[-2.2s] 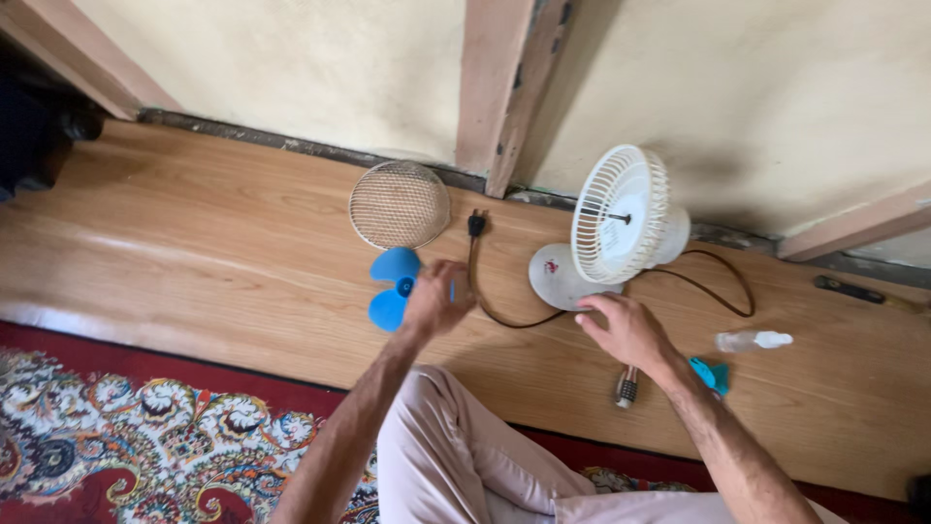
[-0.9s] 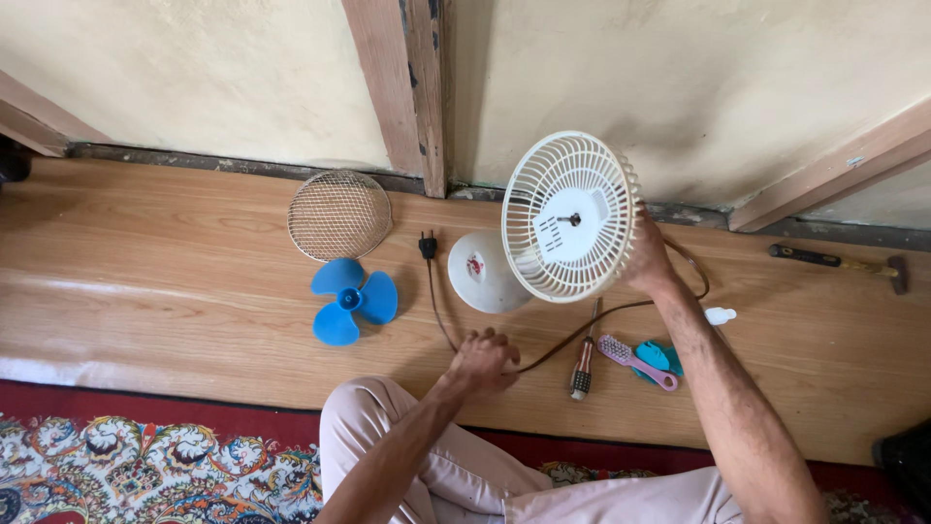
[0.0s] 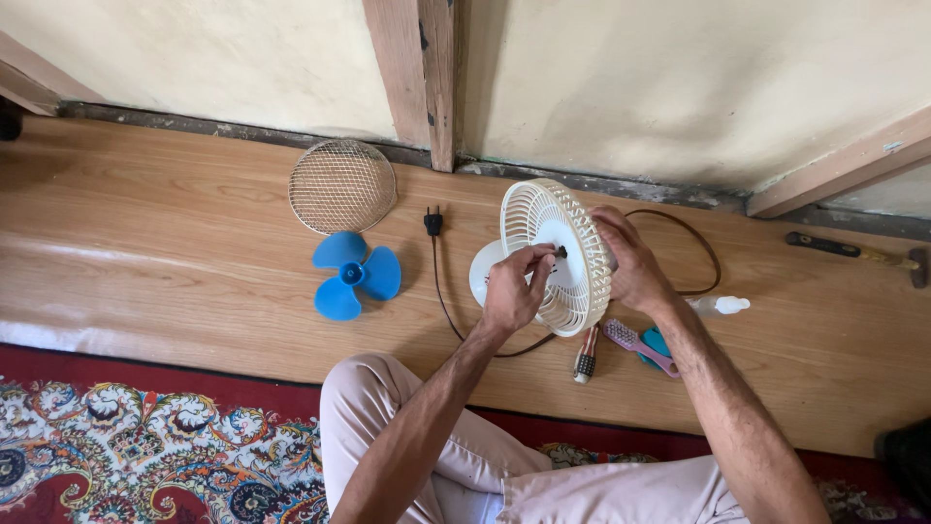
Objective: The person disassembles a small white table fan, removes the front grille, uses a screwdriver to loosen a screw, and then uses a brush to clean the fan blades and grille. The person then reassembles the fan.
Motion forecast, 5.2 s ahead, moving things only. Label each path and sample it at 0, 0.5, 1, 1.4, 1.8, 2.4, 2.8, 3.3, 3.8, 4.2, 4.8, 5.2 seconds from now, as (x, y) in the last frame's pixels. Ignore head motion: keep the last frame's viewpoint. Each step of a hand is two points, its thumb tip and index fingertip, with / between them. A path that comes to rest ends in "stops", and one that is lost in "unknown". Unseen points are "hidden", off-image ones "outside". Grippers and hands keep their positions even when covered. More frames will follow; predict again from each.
small white table fan: (553, 262) (548, 260) (549, 258) (547, 257) (544, 255) (545, 245) (553, 240) (562, 245) (554, 239) (539, 232) stops
screwdriver with checkered grip: (588, 349) (588, 349) (588, 349) (588, 349) (588, 349) (588, 349) (588, 349) (588, 349) (598, 338) (612, 334) (664, 358) (671, 331)
left hand: (549, 261)/(550, 253) (541, 258)/(542, 253) (540, 258)/(541, 260) (543, 259)/(540, 256) (538, 248)/(533, 265) (532, 262)/(523, 252) (583, 325)/(555, 271) (598, 306)/(562, 260) (563, 294)/(543, 253) (541, 290)/(525, 260) (577, 284)/(539, 280) (578, 231)/(515, 254)
right hand: (574, 286)/(584, 222) (568, 290)/(574, 217) (567, 287)/(576, 217) (568, 282)/(577, 217) (566, 277)/(573, 211) (581, 278)/(590, 203) (610, 291)/(626, 260) (584, 349)/(605, 323) (582, 348)/(604, 314) (611, 337)/(596, 314) (648, 364)/(638, 353) (650, 332)/(649, 312)

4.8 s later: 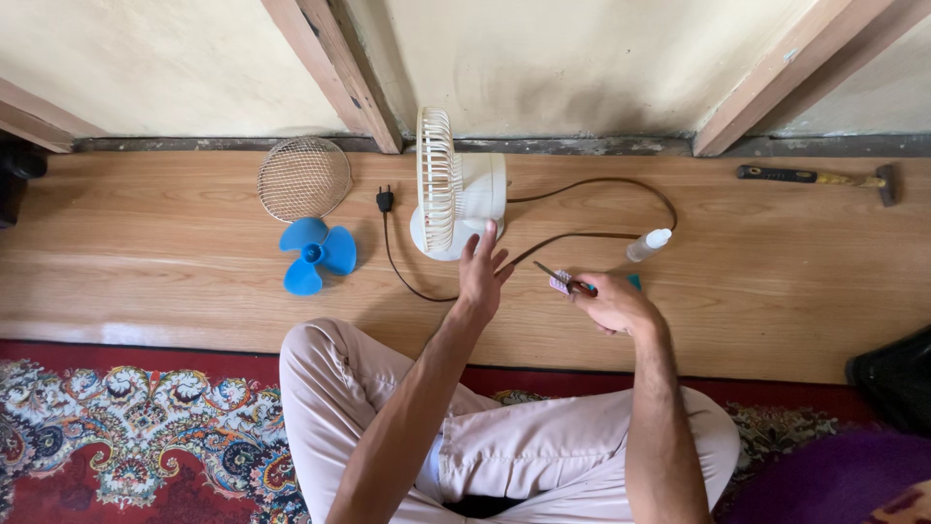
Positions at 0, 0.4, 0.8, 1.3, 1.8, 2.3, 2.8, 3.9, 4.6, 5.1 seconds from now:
screwdriver with checkered grip: (576, 287) (577, 260) (585, 262) (582, 262) (572, 270) (563, 269) (536, 268) (556, 278) (547, 282) (557, 269)
left hand: (489, 228)/(475, 236) (482, 177)/(450, 214) (479, 187)/(467, 204) (461, 209)/(464, 217) (446, 213)/(448, 223) (462, 226)/(434, 227) (515, 227)/(524, 239) (530, 266)/(517, 267) (540, 271)/(532, 263) (493, 226)/(412, 216)
right hand: (572, 298)/(568, 291) (569, 266)/(574, 250) (578, 242)/(575, 246) (576, 243)/(567, 238) (563, 249)/(555, 251) (558, 250)/(543, 252) (537, 268)/(531, 279) (539, 293)/(542, 270) (532, 296)/(541, 274) (549, 267)/(545, 244)

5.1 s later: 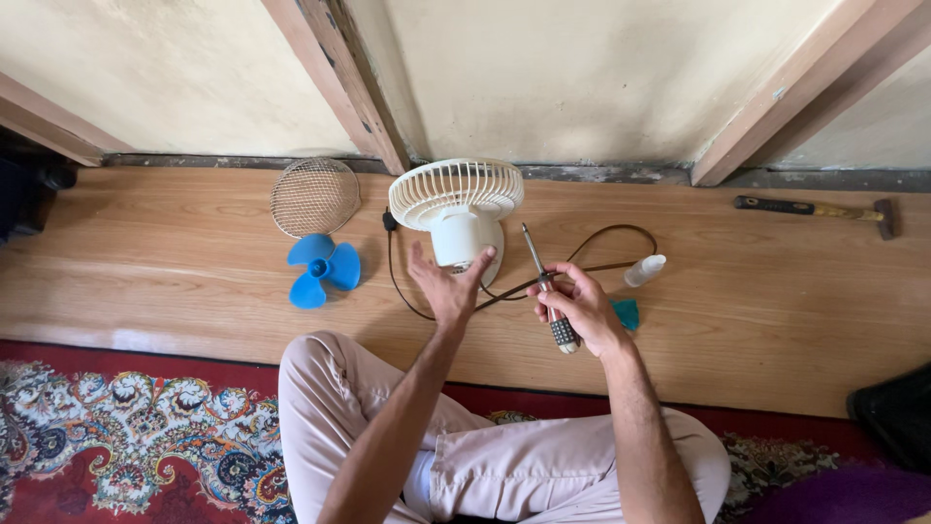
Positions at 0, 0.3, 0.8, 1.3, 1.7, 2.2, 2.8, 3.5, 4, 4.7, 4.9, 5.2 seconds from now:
small white table fan: (460, 214) (460, 212) (426, 217) (399, 232) (392, 237) (380, 217) (382, 191) (450, 195) (488, 211) (491, 249) (493, 257) (488, 249)
screwdriver with checkered grip: (550, 295) (548, 289) (537, 294) (510, 299) (501, 288) (491, 251) (461, 254) (517, 258) (547, 289) (573, 303) (579, 303) (581, 292)
left hand: (490, 252)/(413, 239) (496, 254)/(448, 256) (442, 259)/(411, 250) (382, 269)/(407, 260) (367, 272)/(416, 252) (367, 259)/(408, 232) (425, 247)/(414, 221) (465, 271)/(436, 217) (456, 258)/(447, 230) (466, 292)/(470, 209) (474, 304)/(481, 217) (473, 303)/(486, 235)
right hand: (542, 293)/(540, 271) (546, 281)/(539, 264) (531, 290)/(526, 270) (508, 302)/(504, 282) (494, 296)/(495, 276) (460, 255)/(481, 242) (411, 253)/(457, 230) (497, 240)/(510, 216) (551, 246)/(535, 227) (588, 229)/(557, 260) (584, 230)/(553, 256) (590, 208)/(546, 247)

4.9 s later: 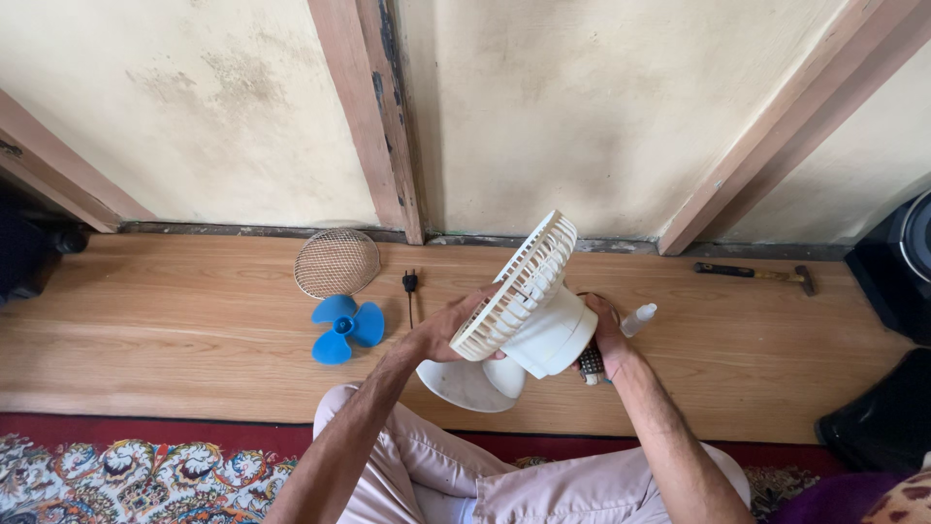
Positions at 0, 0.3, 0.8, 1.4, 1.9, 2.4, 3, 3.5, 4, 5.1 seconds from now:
small white table fan: (524, 313) (522, 306) (503, 292) (477, 287) (459, 300) (456, 302) (453, 301) (459, 304) stops
screwdriver with checkered grip: (589, 355) (589, 346) (567, 314) (571, 334) (542, 360) (517, 350) (509, 352) (523, 347) (528, 354) (511, 348)
left hand: (499, 359)/(500, 284) (503, 356)/(509, 297) (500, 328)/(501, 316) (479, 314)/(476, 300) (469, 328)/(460, 310) (469, 336)/(450, 310) (468, 337)/(448, 311) (474, 342)/(455, 314) stops
right hand: (591, 292)/(560, 316) (592, 276)/(555, 309) (564, 263)/(544, 291) (564, 330)/(565, 312) (538, 356)/(535, 344) (517, 357)/(513, 345) (510, 353)/(506, 342) (515, 339)/(508, 339) (514, 344)/(508, 340) (524, 355)/(508, 339)

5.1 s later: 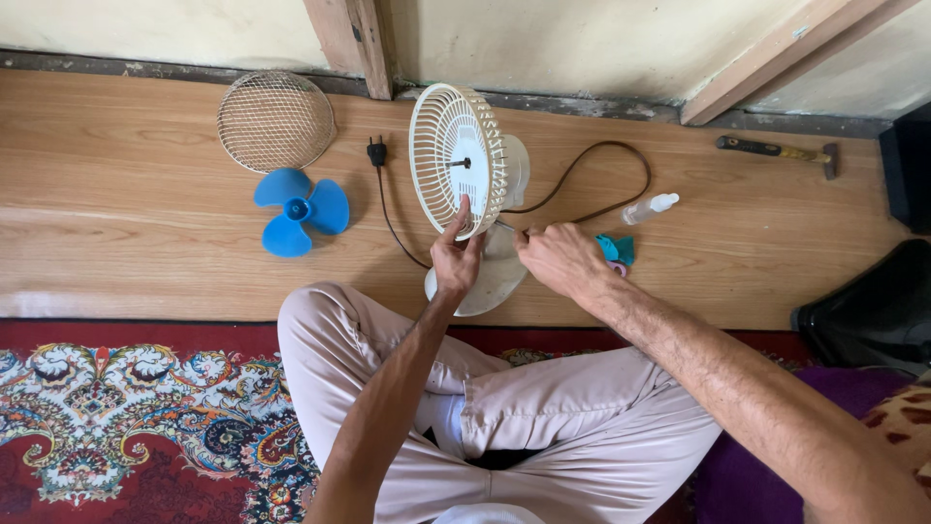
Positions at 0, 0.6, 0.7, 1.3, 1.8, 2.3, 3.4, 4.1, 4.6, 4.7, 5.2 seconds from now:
small white table fan: (470, 182) (468, 179) (469, 179) (469, 183) (464, 182) (466, 182) (476, 140) (467, 135) stops
screwdriver with checkered grip: (527, 237) (535, 219) (536, 216) (518, 221) (510, 217) (517, 214) (532, 172) (522, 165) (523, 158) stops
left hand: (483, 230)/(464, 196) (481, 226)/(463, 193) (482, 226)/(464, 194) (483, 227)/(463, 196) (480, 225)/(462, 193) (481, 223)/(463, 194) (482, 186)/(466, 156) (480, 178)/(464, 148) stops
right hand: (542, 245)/(522, 226) (524, 224)/(542, 190) (523, 220)/(540, 183) (515, 219)/(531, 228) (523, 228)/(516, 215) (511, 221)/(522, 197) (524, 175)/(543, 166) (521, 176)/(528, 157) (522, 178)/(519, 143) (509, 168)/(528, 140) (519, 170)/(520, 144)

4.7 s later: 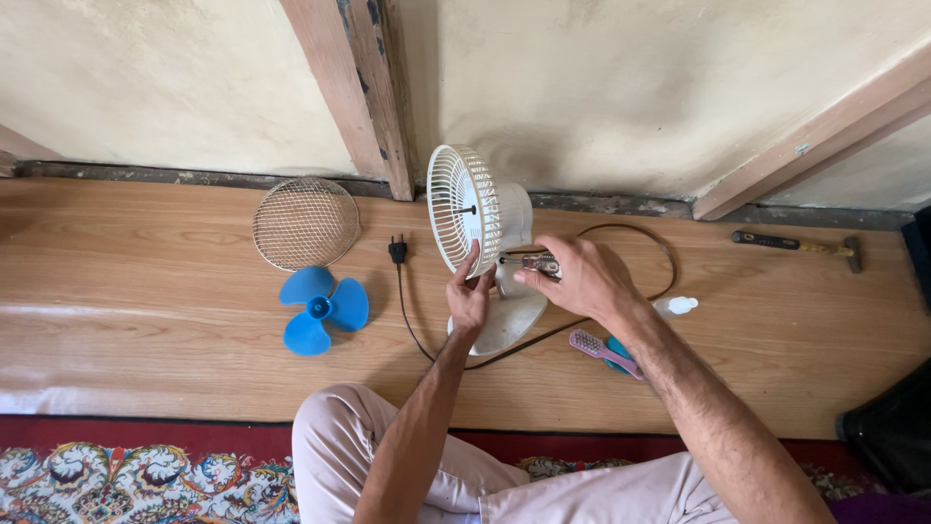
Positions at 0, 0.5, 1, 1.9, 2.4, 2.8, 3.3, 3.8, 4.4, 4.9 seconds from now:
right hand: (520, 277)/(538, 247) (529, 275)/(530, 248) (534, 283)/(522, 260) (537, 288)/(532, 269) (532, 293)/(547, 258) (535, 289)/(538, 265) (548, 294)/(539, 270) (535, 286)/(551, 252) (538, 289)/(531, 264) (532, 288)/(543, 262)

